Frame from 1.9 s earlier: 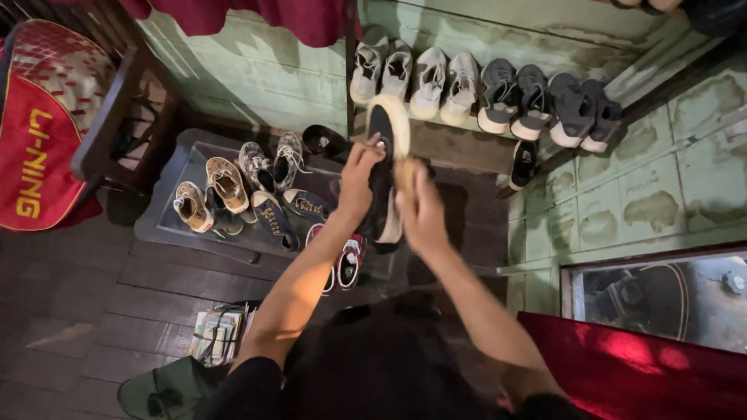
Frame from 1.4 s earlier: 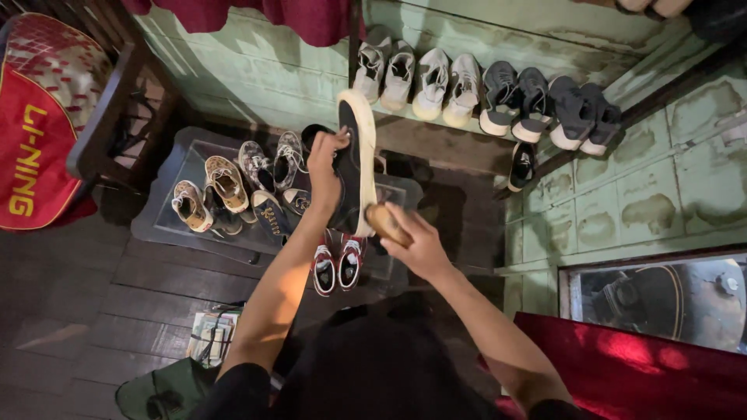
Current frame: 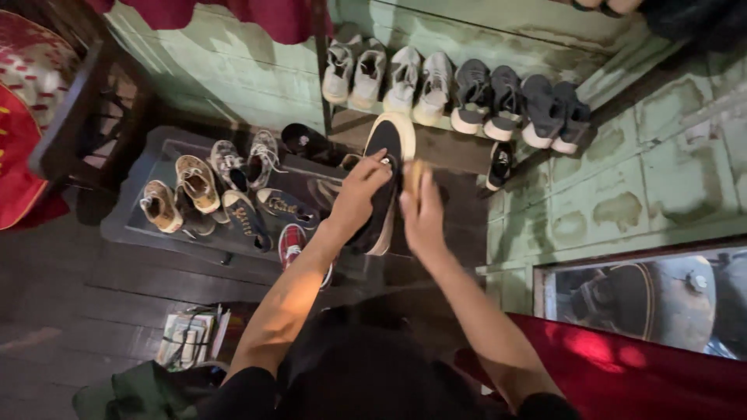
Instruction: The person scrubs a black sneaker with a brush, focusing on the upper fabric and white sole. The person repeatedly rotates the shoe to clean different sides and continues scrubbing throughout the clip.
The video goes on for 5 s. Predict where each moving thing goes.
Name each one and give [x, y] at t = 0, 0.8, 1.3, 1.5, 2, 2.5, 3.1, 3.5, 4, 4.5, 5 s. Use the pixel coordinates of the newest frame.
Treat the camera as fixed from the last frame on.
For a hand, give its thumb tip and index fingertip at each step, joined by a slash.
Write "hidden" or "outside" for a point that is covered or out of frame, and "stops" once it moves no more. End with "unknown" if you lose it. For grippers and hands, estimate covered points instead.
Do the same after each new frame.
black sneaker with white sole: [385, 183] [421, 198] [443, 203] [449, 206] [432, 196] [435, 191] [426, 175] [444, 199] [427, 207] [441, 229] [446, 242]
wooden shoe brush: [413, 181] [444, 227] [470, 227] [477, 224] [471, 219] [463, 205] [451, 224] [475, 173] [457, 230] [477, 217] [475, 219]
left hand: [374, 182]/[385, 173] [426, 196]/[431, 187] [444, 202]/[452, 194] [447, 210]/[441, 198] [430, 211]/[409, 181] [423, 202]/[403, 172] [410, 193]/[391, 156] [428, 211]/[418, 175] [413, 218]/[398, 179] [431, 232]/[418, 189] [439, 224]/[456, 193]
right hand: [404, 194]/[424, 165] [434, 239]/[440, 218] [447, 240]/[452, 213] [461, 233]/[469, 209] [453, 228]/[460, 207] [458, 212]/[469, 188] [446, 235]/[452, 207] [468, 187]/[492, 154] [442, 244]/[454, 212] [463, 228]/[473, 206] [461, 232]/[468, 204]

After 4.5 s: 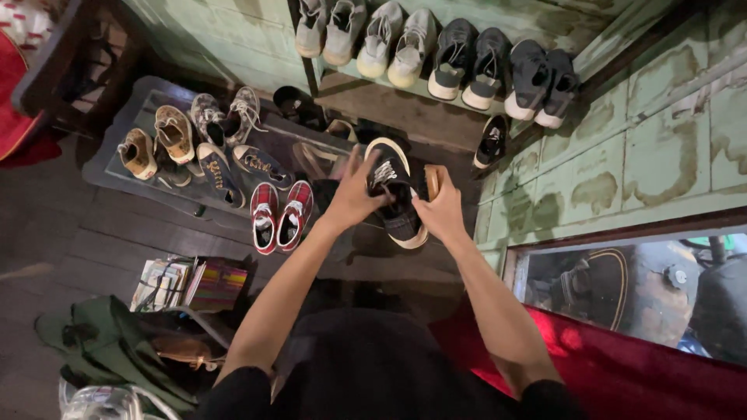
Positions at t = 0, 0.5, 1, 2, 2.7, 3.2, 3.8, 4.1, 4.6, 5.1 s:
black sneaker with white sole: [394, 192] [397, 206] [411, 186] [390, 180] [391, 189] [395, 150] [386, 160] [387, 157] [368, 156] [380, 172]
wooden shoe brush: [431, 183] [431, 185] [454, 172] [444, 203] [431, 150] [438, 141] [434, 176] [445, 187] [407, 207] [420, 143]
left hand: [387, 196]/[374, 149] [392, 187]/[407, 154] [396, 194]/[391, 182] [365, 159]/[360, 153] [370, 186]/[368, 185] [342, 162]/[360, 166] [390, 168]/[343, 163] [368, 167]/[340, 146] [341, 164]/[344, 141] [359, 182]/[372, 153]
right hand: [415, 193]/[429, 172] [414, 198]/[425, 169] [434, 187]/[443, 160] [422, 196]/[436, 188] [411, 162]/[441, 143] [416, 145]/[455, 119] [398, 178]/[430, 151] [410, 193]/[448, 163] [405, 218]/[416, 189] [409, 156]/[432, 126]

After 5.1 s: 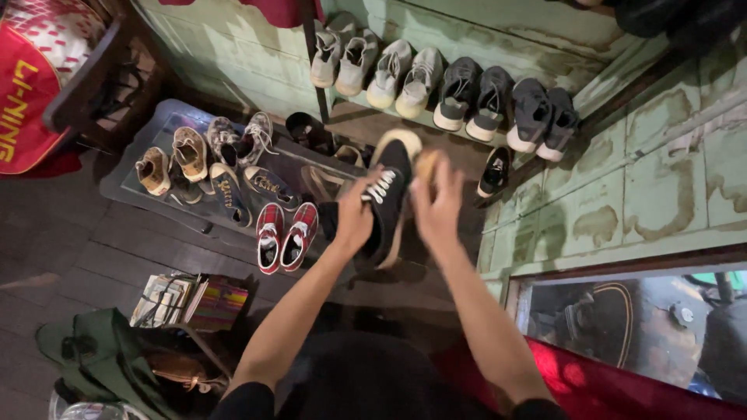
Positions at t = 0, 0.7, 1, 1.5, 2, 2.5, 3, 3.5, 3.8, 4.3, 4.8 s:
black sneaker with white sole: [388, 196] [357, 170] [332, 163] [296, 136] [298, 158] [291, 159] [304, 175] [306, 177] [317, 149] [384, 189] [403, 179]
wooden shoe brush: [427, 170] [387, 178] [389, 110] [345, 105] [326, 111] [321, 119] [308, 126] [342, 129] [356, 168] [445, 139] [421, 198]
left hand: [367, 205]/[381, 177] [334, 186]/[352, 155] [306, 178]/[327, 154] [277, 157]/[291, 144] [285, 180]/[299, 169] [282, 176]/[295, 165] [295, 185]/[309, 178] [295, 186]/[310, 178] [296, 157]/[316, 144] [356, 190]/[378, 168] [377, 191]/[391, 167]
right hand: [416, 182]/[440, 155] [377, 190]/[402, 160] [380, 120]/[402, 90] [336, 118]/[353, 84] [322, 123]/[320, 88] [318, 136]/[320, 113] [305, 141]/[306, 111] [334, 142]/[344, 115] [344, 176]/[376, 154] [438, 143]/[461, 120] [413, 207]/[440, 181]

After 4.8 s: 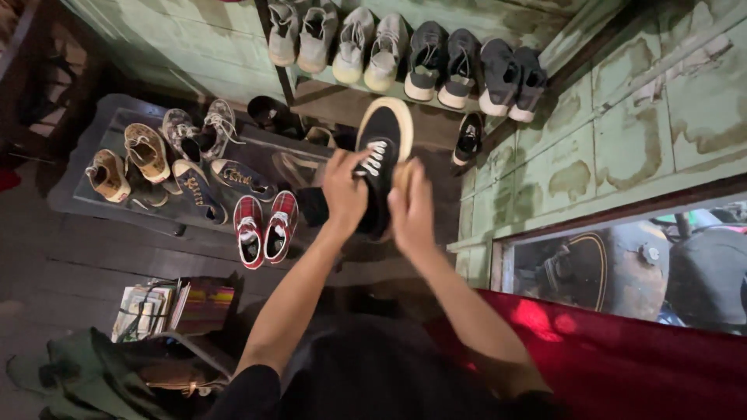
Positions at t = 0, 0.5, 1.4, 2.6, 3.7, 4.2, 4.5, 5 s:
black sneaker with white sole: [381, 163] [355, 138] [340, 147] [357, 155] [382, 205] [374, 204] [363, 193] [347, 158]
wooden shoe brush: [402, 181] [372, 199] [400, 186] [407, 199] [421, 182] [403, 152] [388, 194] [384, 208]
left hand: [356, 179]/[368, 152] [330, 138]/[335, 113] [318, 161]/[315, 145] [334, 163]/[330, 154] [354, 173]/[370, 150] [365, 183]/[380, 171] [342, 166]/[363, 128] [315, 147]/[331, 99]
right hand: [394, 190]/[418, 161] [370, 213]/[388, 179] [403, 195]/[415, 169] [377, 211]/[412, 179] [404, 194]/[406, 153] [397, 173]/[407, 136] [380, 211]/[397, 178] [382, 220]/[395, 190]

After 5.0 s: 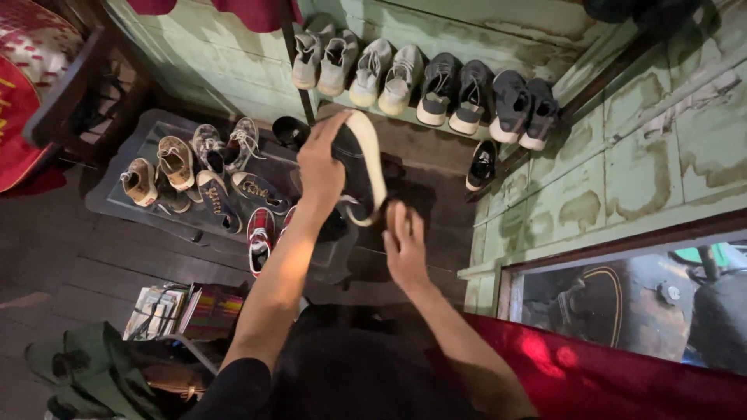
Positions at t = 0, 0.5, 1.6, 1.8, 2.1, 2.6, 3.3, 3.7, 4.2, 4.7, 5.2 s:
black sneaker with white sole: [358, 167] [378, 173] [379, 205] [365, 185] [362, 162] [345, 168] [317, 164] [262, 140] [264, 149] [261, 156] [278, 153]
wooden shoe brush: [391, 218] [403, 191] [403, 186] [393, 190] [421, 200] [424, 195] [368, 172] [327, 142] [274, 127] [268, 139] [304, 158]
left hand: [330, 154]/[347, 111] [356, 153]/[372, 119] [366, 187]/[382, 156] [344, 173]/[352, 138] [318, 161]/[313, 118] [301, 163]/[288, 125] [285, 162]/[266, 133] [218, 140]/[198, 119] [236, 163]/[214, 139] [231, 161]/[210, 144] [234, 162]/[224, 152]
right hand: [388, 230]/[403, 202] [394, 205]/[414, 177] [401, 196]/[412, 168] [393, 204]/[404, 175] [415, 209]/[435, 185] [423, 205]/[431, 180] [363, 185]/[378, 159] [320, 154]/[337, 127] [269, 142]/[280, 109] [267, 154]/[273, 120] [301, 173]/[316, 144]

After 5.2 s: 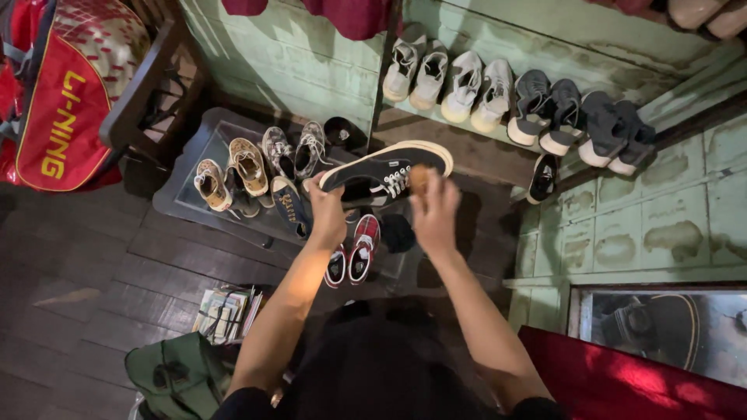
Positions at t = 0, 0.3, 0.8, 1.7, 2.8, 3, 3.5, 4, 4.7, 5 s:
black sneaker with white sole: [383, 175] [398, 174] [424, 162] [481, 181] [492, 185] [511, 200] [496, 170] [533, 195] [500, 198] [501, 214]
wooden shoe brush: [419, 183] [423, 187] [435, 202] [535, 176] [534, 182] [588, 132] [513, 223] [612, 182] [549, 217] [525, 200]
left hand: [341, 184]/[327, 173] [355, 191]/[347, 186] [391, 206]/[407, 208] [461, 232]/[445, 192] [491, 234]/[462, 201] [483, 253]/[477, 209] [473, 233]/[457, 187] [479, 236]/[492, 189] [469, 194]/[470, 187] [487, 214]/[487, 198]
right hand: [413, 197]/[434, 170] [414, 199]/[440, 172] [432, 207]/[455, 179] [526, 186]/[549, 159] [529, 197]/[551, 167] [577, 146]/[609, 116] [508, 238]/[523, 208] [577, 183]/[587, 165] [536, 221]/[543, 209] [517, 214]/[540, 185]

